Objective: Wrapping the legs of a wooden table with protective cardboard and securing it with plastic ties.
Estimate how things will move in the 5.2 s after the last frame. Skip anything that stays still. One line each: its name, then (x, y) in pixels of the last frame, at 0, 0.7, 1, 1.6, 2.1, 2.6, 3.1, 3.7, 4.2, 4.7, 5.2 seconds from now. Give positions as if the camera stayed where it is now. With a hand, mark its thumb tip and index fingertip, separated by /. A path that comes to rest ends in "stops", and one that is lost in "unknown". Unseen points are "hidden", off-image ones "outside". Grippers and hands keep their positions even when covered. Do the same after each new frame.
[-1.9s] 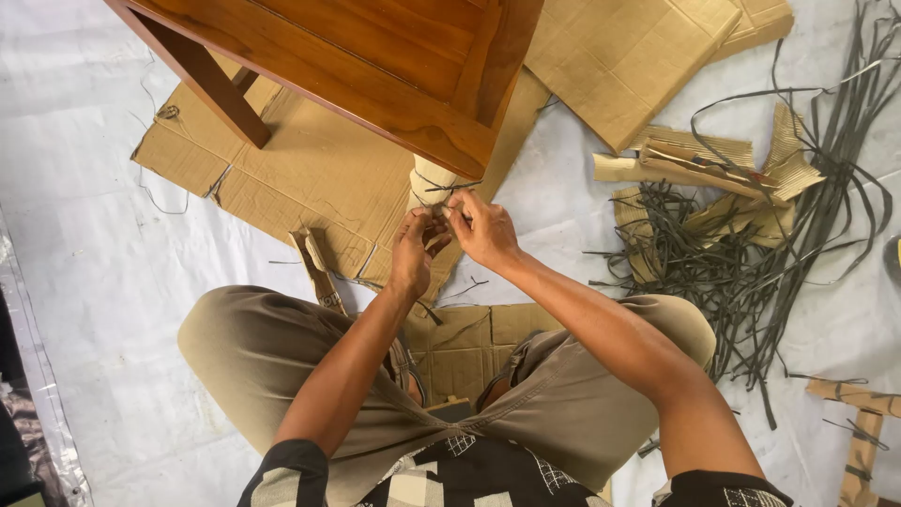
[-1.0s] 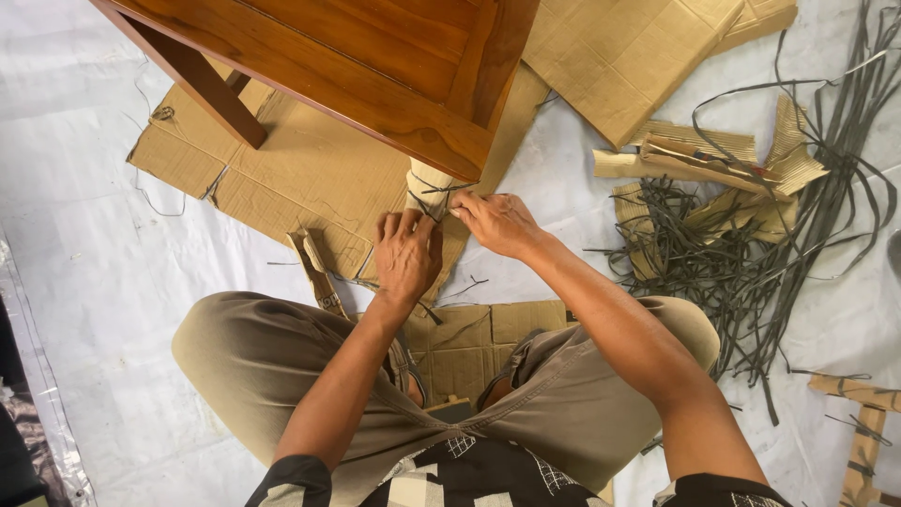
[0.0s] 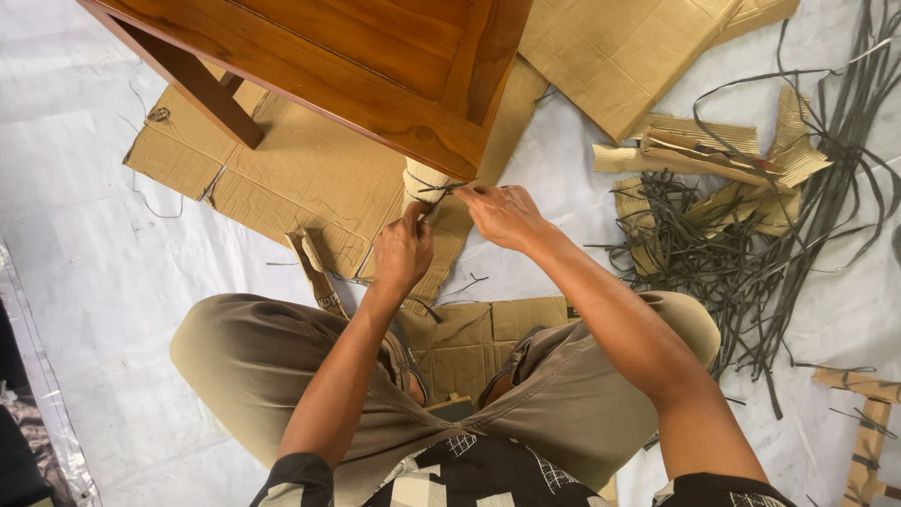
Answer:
left hand: (424, 224)/(427, 214) (424, 222)/(432, 212) (425, 225)/(431, 219) (422, 199)/(424, 215) (434, 208)/(433, 211) (432, 206)/(435, 211) (434, 215)/(431, 211) (431, 202)/(427, 205) (435, 200)/(433, 201) (453, 218)/(405, 192) (456, 203)/(411, 184)
right hand: (477, 201)/(457, 189) (471, 188)/(471, 195) (462, 211)/(447, 197) (444, 209)/(441, 212) (445, 216)/(445, 211) (446, 212)/(442, 206) (445, 217)/(436, 209) (453, 217)/(451, 212) (443, 218)/(447, 216) (448, 241)/(448, 229) (492, 271)/(489, 265)

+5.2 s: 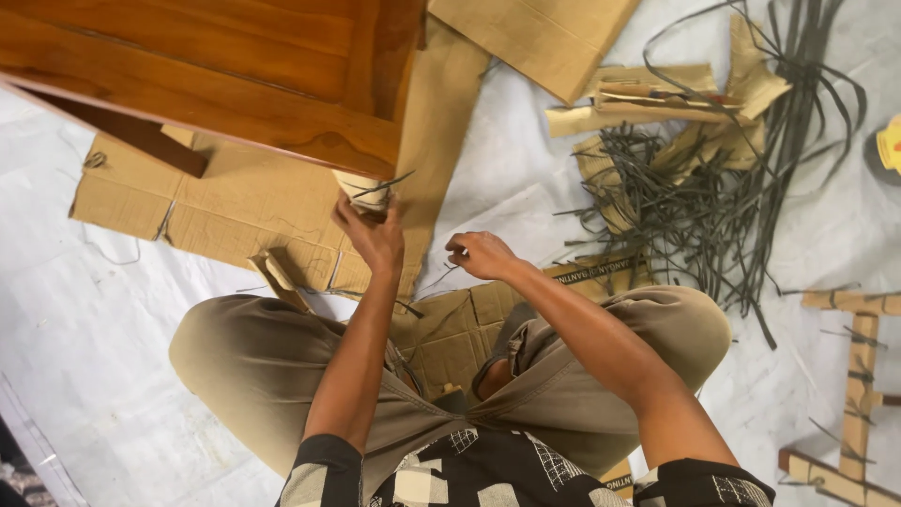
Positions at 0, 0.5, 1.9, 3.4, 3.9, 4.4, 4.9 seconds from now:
black plastic tie: hidden hidden (462, 228) (404, 185) (404, 199) (395, 236) (392, 240)
left hand: (400, 196)/(350, 186) (488, 271)/(486, 254) (452, 216)/(469, 230) (348, 202)/(342, 187) (363, 220)/(363, 223) (390, 225)/(384, 228) (394, 226)/(388, 226)
right hand: (452, 259)/(450, 252) (558, 257)/(564, 249) (479, 226)/(473, 217) (405, 189)/(408, 187) (413, 211)/(414, 212) (398, 246)/(394, 241) (401, 256)/(396, 252)

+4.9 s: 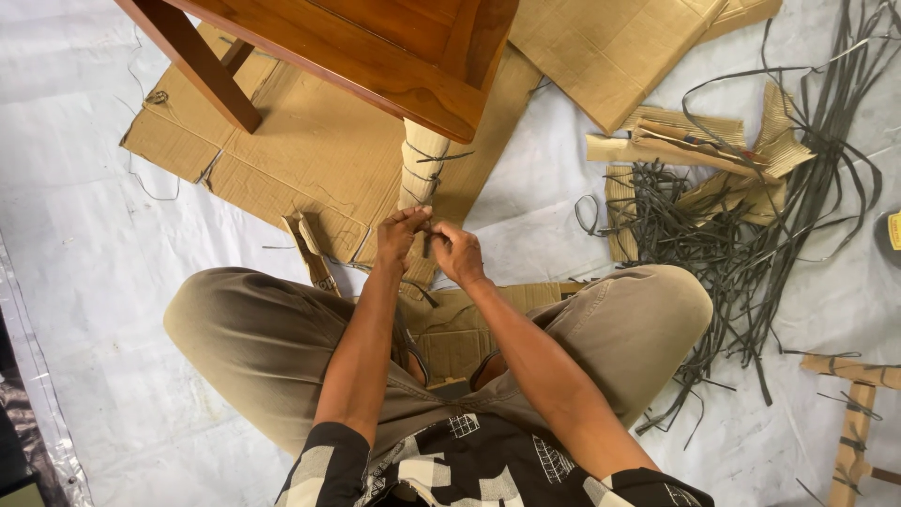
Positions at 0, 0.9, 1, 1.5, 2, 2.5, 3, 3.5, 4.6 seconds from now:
black plastic tie: (427, 223) (423, 210) (423, 211) (424, 209) (419, 203) (424, 210) (425, 200) (427, 198) (421, 203)
left hand: (430, 210)/(424, 210) (428, 225)/(425, 221) (426, 223)/(422, 223) (417, 205)/(419, 210) (420, 223)/(420, 208) (419, 219)/(411, 224) (409, 204)/(403, 213) (404, 199)/(398, 210) (412, 200)/(414, 204)
right hand: (434, 237)/(430, 232) (437, 218)/(422, 208) (434, 217)/(421, 209) (430, 210)/(427, 207) (431, 214)/(423, 211) (436, 210)/(433, 205) (452, 200)/(454, 198) (456, 203)/(457, 201) (429, 207)/(422, 203)

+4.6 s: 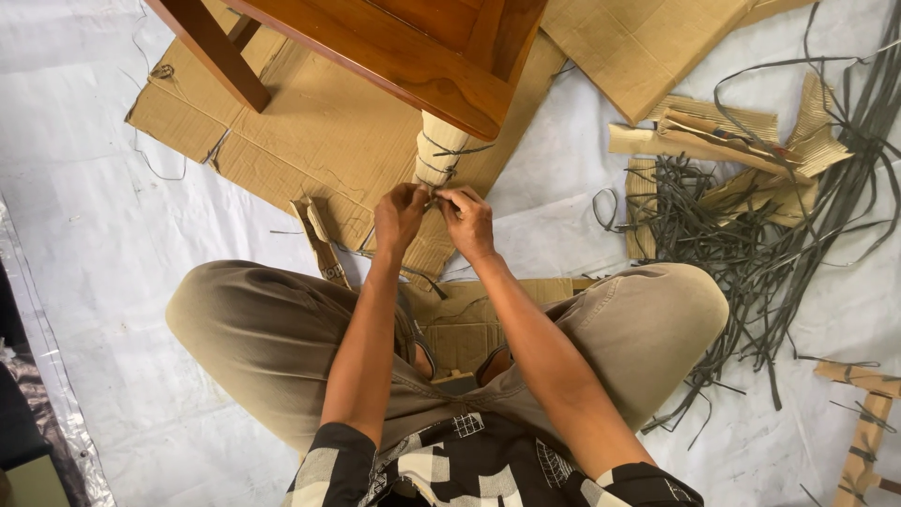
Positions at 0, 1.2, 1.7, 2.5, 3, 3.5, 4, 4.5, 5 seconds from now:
black plastic tie: (432, 194) (430, 190) (430, 192) (437, 191) (439, 196) (450, 190) (460, 194) stops
black plastic tie: (604, 208) (604, 208) (604, 208) (604, 208) (604, 208) (604, 208) (604, 208) (621, 205) (522, 197)
left hand: (423, 191)/(425, 195) (427, 194)/(428, 197) (429, 192)/(428, 193) (428, 179)/(429, 182) (426, 177)/(426, 175) (440, 186)/(441, 181) (500, 237)/(499, 237) (515, 260)/(515, 260) (498, 232)/(493, 227)
right hand: (440, 199)/(433, 194) (437, 200)/(431, 192) (434, 204)/(431, 193) (439, 202)/(442, 201) (441, 217)/(441, 210) (463, 231)/(460, 220) (528, 237)/(528, 229) (602, 231)/(604, 225) (521, 235)/(510, 226)

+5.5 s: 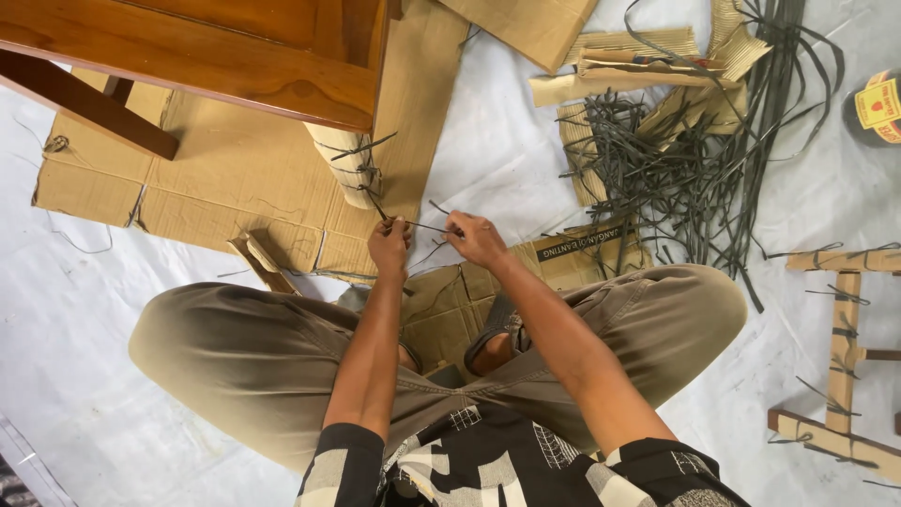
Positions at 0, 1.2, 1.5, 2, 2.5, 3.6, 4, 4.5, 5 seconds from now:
black plastic tie: (427, 227) (407, 193) (425, 158) (383, 197) (382, 202) (375, 229) (369, 238) (364, 227) (367, 224)
left hand: (400, 219)/(401, 222) (350, 211)/(349, 215) (322, 193)/(321, 190) (336, 182)/(341, 177) (344, 191)/(350, 181) (353, 218)/(353, 219) (369, 224)/(365, 225) (372, 226)/(368, 227) (378, 240)/(373, 230)
right hand: (445, 236)/(444, 229) (439, 196)/(442, 199) (450, 180)/(447, 182) (384, 198)/(377, 187) (386, 196)/(380, 189) (376, 235)/(380, 242) (369, 246)/(373, 251) (364, 229)/(357, 223) (363, 222)/(359, 214)

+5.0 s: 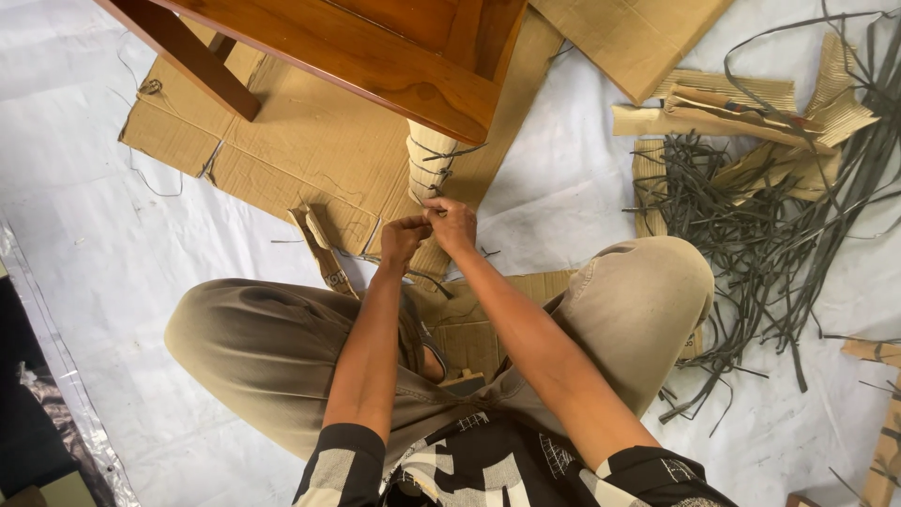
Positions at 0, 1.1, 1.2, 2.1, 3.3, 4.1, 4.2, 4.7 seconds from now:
left hand: (432, 231)/(428, 220) (415, 207)/(420, 213) (403, 201)/(421, 205) (425, 217)/(422, 214) (434, 215)/(428, 215) (436, 222)/(434, 216) (436, 226)/(435, 219) (431, 221)/(430, 220)
right hand: (424, 211)/(422, 203) (434, 215)/(432, 215) (433, 216)/(433, 216) (438, 219)/(431, 211) (437, 228)/(438, 225) (429, 212)/(434, 207) (433, 211)/(435, 208) (441, 210)/(433, 206)

